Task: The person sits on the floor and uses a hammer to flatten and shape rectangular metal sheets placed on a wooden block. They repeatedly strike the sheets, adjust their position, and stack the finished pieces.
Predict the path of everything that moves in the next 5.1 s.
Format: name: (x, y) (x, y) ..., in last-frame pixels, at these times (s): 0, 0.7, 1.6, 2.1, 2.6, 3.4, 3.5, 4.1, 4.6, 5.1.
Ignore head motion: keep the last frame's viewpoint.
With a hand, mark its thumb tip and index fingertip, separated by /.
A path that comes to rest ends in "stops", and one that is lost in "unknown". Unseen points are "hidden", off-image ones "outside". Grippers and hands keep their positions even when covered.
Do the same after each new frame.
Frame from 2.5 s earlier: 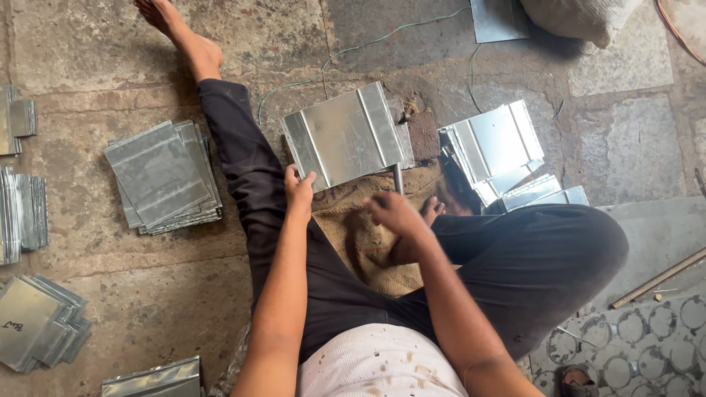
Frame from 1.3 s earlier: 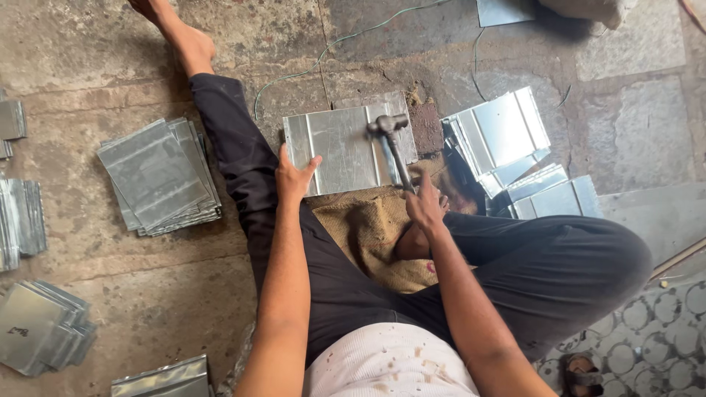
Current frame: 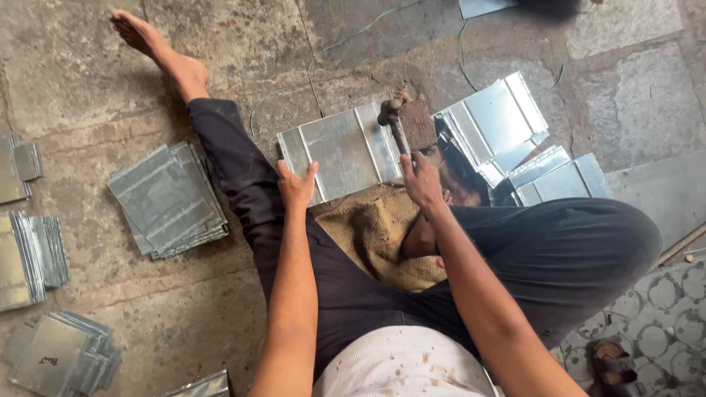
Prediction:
ribbed rectangular metal sheet: (339, 153) (332, 139) (326, 131) (346, 143) (346, 137) (351, 133) (351, 132) (348, 128) (352, 130) (353, 132)
ball-peen hammer: (400, 138) (408, 140) (415, 158) (409, 161) (404, 168) (424, 167) (474, 176) (401, 181) (680, 331) (482, 140)
left hand: (316, 162)/(288, 160) (310, 148)/(279, 146) (306, 145)/(273, 146) (323, 154)/(291, 150) (329, 144)/(297, 149) (329, 131)/(304, 140) (330, 131)/(305, 140) (328, 129)/(298, 135) (329, 131)/(301, 139) (329, 131)/(303, 138)
right hand: (406, 155)/(410, 157) (410, 163)/(416, 165) (415, 173)/(421, 174) (405, 177)/(411, 184) (401, 185)/(402, 203) (425, 218)/(425, 213) (455, 236)/(444, 218) (412, 209)/(420, 214) (680, 351)/(625, 279) (479, 203)/(466, 215)

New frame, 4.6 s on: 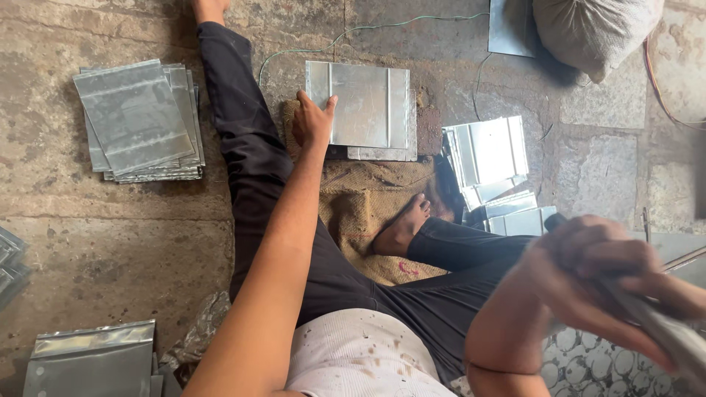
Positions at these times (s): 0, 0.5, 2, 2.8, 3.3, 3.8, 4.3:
ribbed rectangular metal sheet: (357, 105) (358, 107) (355, 107) (354, 113) (352, 117) (353, 120) (356, 126)
ball-peen hammer: (656, 325) (503, 147) (637, 175) (655, 209) (429, 144) (500, 214) (651, 201)
left hand: (336, 98)/(302, 96) (335, 97)/(305, 96) (331, 107)/(303, 103) (332, 111)/(302, 107) (328, 112)/(300, 107) (329, 118)/(293, 107) (333, 124)/(303, 115)
right hand: (635, 345)/(610, 284) (480, 203)/(460, 212) (556, 216)/(544, 193) (586, 218)/(558, 193) (429, 177)/(419, 190) (464, 207)/(456, 196) (574, 212)/(546, 193)

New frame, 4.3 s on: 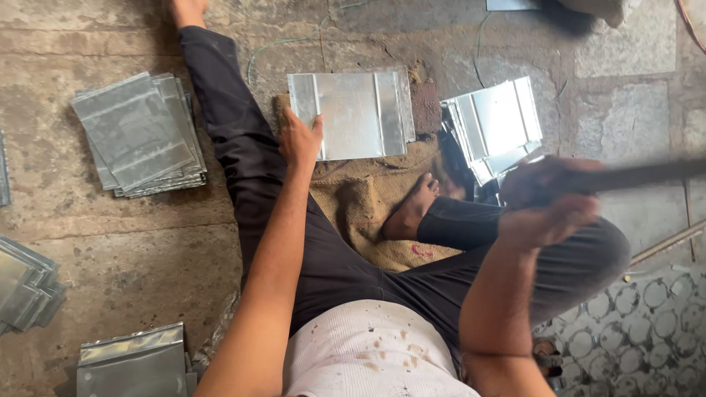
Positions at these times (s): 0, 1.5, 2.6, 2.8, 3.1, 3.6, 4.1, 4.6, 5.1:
ribbed rectangular metal sheet: (346, 116) (348, 123) (348, 130) (349, 130) (352, 131) (348, 132) (346, 134) (352, 135) (344, 113)
ball-peen hammer: (651, 174) (656, 164) (399, 140) (469, 93) (639, 210) (526, 83) (398, 127) (609, 187) (525, 90)
left hand: (323, 117)/(291, 111) (330, 128)/(292, 116) (329, 136)/(291, 123) (330, 135)/(294, 123) (330, 136)/(297, 127) (328, 138)/(290, 126) (328, 139)/(296, 130) (332, 142)/(296, 129) (323, 117)/(284, 105)
right hand: (566, 192)/(537, 174) (600, 172)/(583, 148) (410, 170)/(409, 175) (470, 153)/(448, 163) (581, 205)/(573, 158) (506, 138)/(483, 143) (412, 153)/(409, 160) (523, 172)/(505, 147) (508, 139)/(483, 150)

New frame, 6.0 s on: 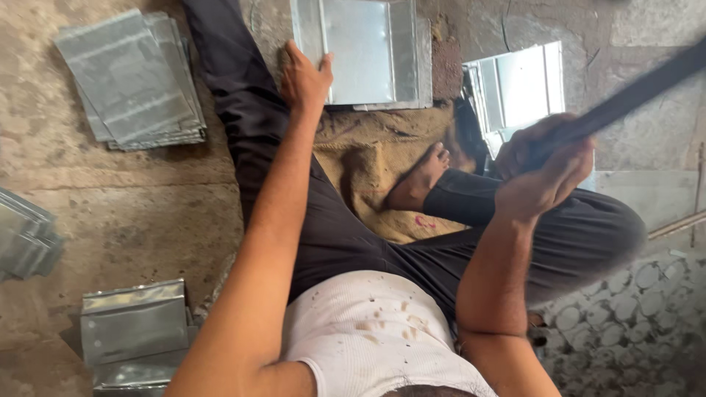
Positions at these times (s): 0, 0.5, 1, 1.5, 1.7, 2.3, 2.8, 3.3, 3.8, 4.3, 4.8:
ribbed rectangular metal sheet: (354, 51) (360, 49) (358, 43) (379, 41) (394, 68) (389, 62) (379, 32) (375, 35) (374, 31) (379, 22) (377, 24)
ball-peen hammer: (629, 99) (445, 92) (424, 129) (433, 144) (442, 147) (439, 137) (417, 128) (401, 129) (480, 113) (440, 118) (405, 122)
left hand: (332, 57)/(294, 44) (330, 52)/(294, 41) (324, 45)/(292, 40) (336, 81)/(314, 75) (357, 119)/(346, 123) (356, 57)/(323, 42) (357, 29)/(323, 29) (371, 41)/(330, 34) (368, 35)/(325, 31) (374, 32)/(334, 29) (373, 30)/(334, 28)
right hand: (579, 149)/(541, 134) (450, 142)/(437, 155) (436, 157)/(438, 155) (421, 155)/(416, 162) (424, 154)/(423, 162) (414, 155)/(419, 161) (408, 171)/(416, 165) (408, 145)/(396, 154) (455, 146)/(462, 126) (427, 149)/(433, 135) (411, 147)/(417, 138)

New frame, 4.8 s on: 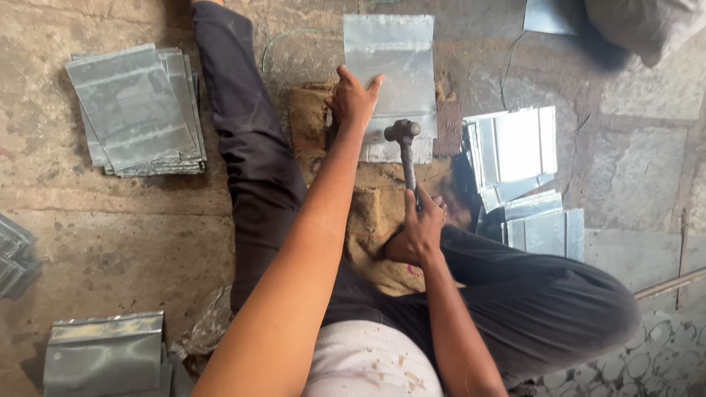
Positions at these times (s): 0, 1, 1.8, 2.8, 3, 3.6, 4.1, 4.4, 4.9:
ribbed rectangular metal sheet: (389, 77) (388, 79) (354, 63) (424, 172) (424, 172) (424, 172) (383, 113) (375, 98) (374, 87)
ball-peen hammer: (408, 168) (458, 162) (435, 161) (431, 153) (430, 152) (437, 150) (435, 156) (430, 149) (413, 160)
left hand: (383, 76)/(346, 70) (373, 75)/(339, 68) (327, 84)/(307, 90) (373, 220)/(363, 215) (386, 222)/(375, 216) (521, 203)/(515, 156) (362, 111)/(313, 77) (349, 94)/(319, 78) (349, 83)/(322, 71)
right hand: (412, 192)/(418, 184) (453, 197)/(458, 178) (432, 182)/(442, 171) (415, 177)/(437, 161) (410, 177)/(438, 157) (423, 181)/(422, 182) (423, 180)/(420, 184) (427, 175)/(418, 188) (413, 187)/(411, 201)

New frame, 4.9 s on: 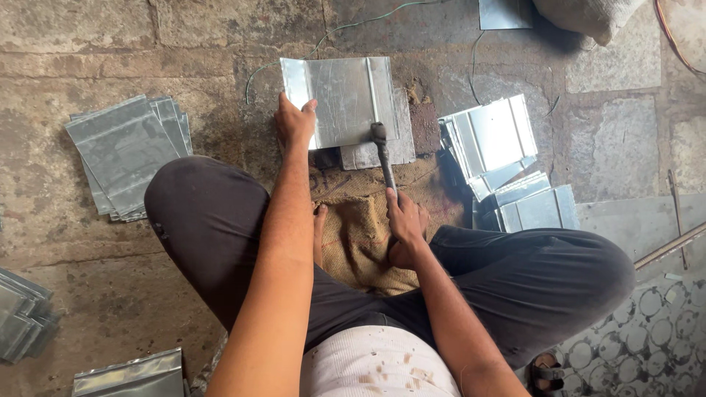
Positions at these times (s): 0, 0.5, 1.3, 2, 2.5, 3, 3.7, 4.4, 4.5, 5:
ribbed rectangular metal sheet: (339, 103) (341, 103) (345, 104) (346, 101) (346, 109) (351, 106) stops
ball-peen hammer: (386, 165) (632, 206) (656, 250) (660, 187) (395, 156) (577, 241) (671, 275) (688, 237) (639, 254) (636, 155)
left hand: (314, 102)/(286, 94) (315, 106)/(287, 98) (318, 105)/(290, 94) (318, 102)/(292, 95) (318, 105)/(293, 97) (322, 107)/(296, 101) (324, 110)/(300, 106) stops
right hand: (390, 191)/(391, 205) (601, 244)/(570, 208) (652, 270)/(629, 216) (614, 202)/(585, 176) (407, 186)/(405, 200) (507, 222)/(500, 198) (603, 263)/(580, 209) (666, 262)/(646, 201) (573, 235)/(574, 192) (588, 192)/(564, 166)

